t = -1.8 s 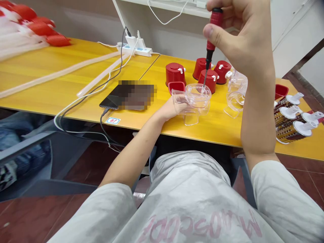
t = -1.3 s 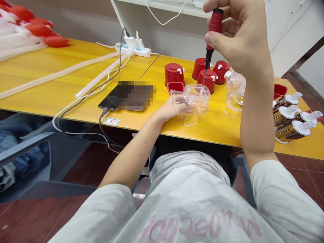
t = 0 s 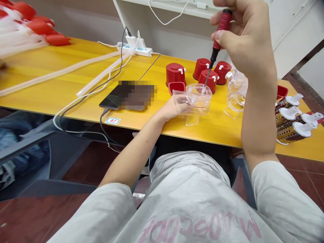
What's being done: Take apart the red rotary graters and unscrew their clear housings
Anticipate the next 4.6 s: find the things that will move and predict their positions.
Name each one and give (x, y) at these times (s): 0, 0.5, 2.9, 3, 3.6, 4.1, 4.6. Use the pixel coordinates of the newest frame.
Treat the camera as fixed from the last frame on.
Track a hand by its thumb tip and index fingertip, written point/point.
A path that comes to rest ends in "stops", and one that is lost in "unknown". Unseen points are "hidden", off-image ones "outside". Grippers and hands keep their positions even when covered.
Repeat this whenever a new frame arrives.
red-handled screwdriver: (217, 47) (234, 45) (235, 56) (247, 47) (218, 49) (211, 47) (203, 44)
clear grater housing: (194, 103) (194, 104) (199, 103) (200, 104) stops
left hand: (197, 109)/(197, 103) (198, 108)/(199, 102) (208, 106)/(205, 90) (208, 107)/(205, 90) (210, 108)/(202, 93) stops
right hand: (222, 41)/(211, 2) (240, 32)/outside (245, 32)/(240, 16) (253, 23)/(250, 5) (213, 35)/(209, 3) (197, 45)/(196, 15) (192, 48)/(177, 10)

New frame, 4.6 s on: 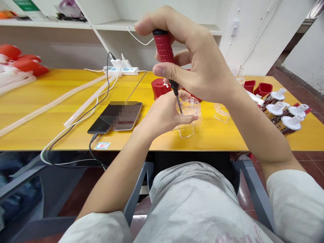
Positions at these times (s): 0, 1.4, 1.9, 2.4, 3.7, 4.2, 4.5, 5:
red-handled screwdriver: (169, 66) hidden (195, 64) (182, 70) (177, 74) (178, 67) (195, 66) (220, 65)
left hand: (197, 119)/(189, 105) (199, 123)/(189, 106) (197, 122)/(190, 103) (196, 121)/(190, 107) (197, 121)/(194, 106) (196, 120)/(192, 101) (196, 121)/(192, 102) (195, 121)/(194, 100)

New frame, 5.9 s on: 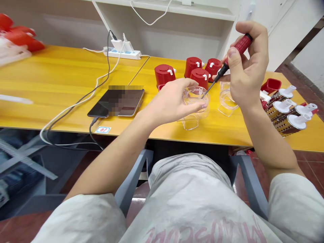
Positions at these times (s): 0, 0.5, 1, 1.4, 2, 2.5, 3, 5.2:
red-handled screwdriver: (229, 61) (228, 61) (225, 63) (232, 66) (244, 40) (208, 46) (210, 47) (232, 43)
right hand: (233, 50)/(236, 28) (231, 46)/(236, 26) (229, 45)/(233, 25) (243, 53)/(243, 30) (247, 27)/outside (203, 44)/(197, 7) (200, 48)/(199, 23) (239, 18)/outside

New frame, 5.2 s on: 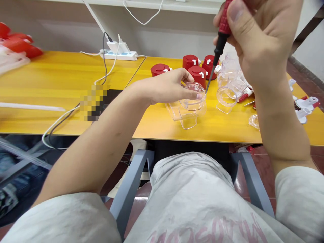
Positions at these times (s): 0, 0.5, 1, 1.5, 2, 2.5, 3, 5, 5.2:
red-handled screwdriver: (223, 37) (222, 30) (221, 24) (222, 16) (199, 34) (189, 38) (189, 30) (206, 51) (204, 51)
left hand: (200, 101)/(192, 87) (197, 98)/(191, 87) (202, 93)/(192, 87) (181, 76)/(178, 77) (169, 87)/(167, 85) (181, 88)/(182, 86) (181, 87)/(180, 86) unknown
right hand: (228, 10)/outside (230, 7)/outside (233, 7)/outside outside (203, 18)/outside (190, 28)/outside (191, 10)/outside (202, 41)/(199, 1) (201, 42)/(198, 1)

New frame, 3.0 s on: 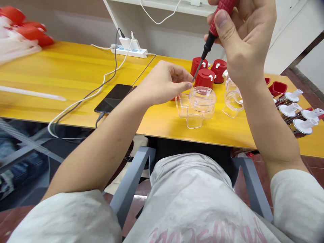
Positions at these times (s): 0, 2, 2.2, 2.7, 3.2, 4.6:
red-handled screwdriver: (213, 35) (229, 56) (227, 56) (228, 57) (229, 55) (248, 53)
right hand: (219, 17)/outside (228, 46)/(231, 9) (227, 47)/(231, 10) (227, 51)/(232, 7) (231, 47)/(239, 5) (263, 42)/(275, 5)

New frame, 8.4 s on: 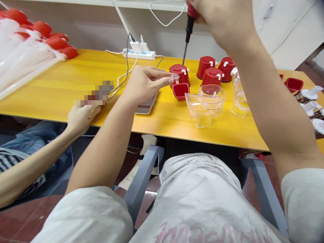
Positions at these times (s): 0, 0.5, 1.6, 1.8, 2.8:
red-handled screwdriver: (191, 17) (181, 69) (197, 58) (194, 63) (190, 75)
small clear plastic insert: (174, 78) (174, 85) (181, 75) (180, 74) (182, 90)
left hand: (176, 80)/(173, 76) (176, 89)/(173, 83) (181, 67)/(178, 77) (178, 59)/(181, 79) (179, 85)/(180, 85)
right hand: (193, 2)/outside (179, 71)/(178, 59) (189, 77)/(185, 70) (187, 80)/(186, 77) (183, 90)/(189, 82)

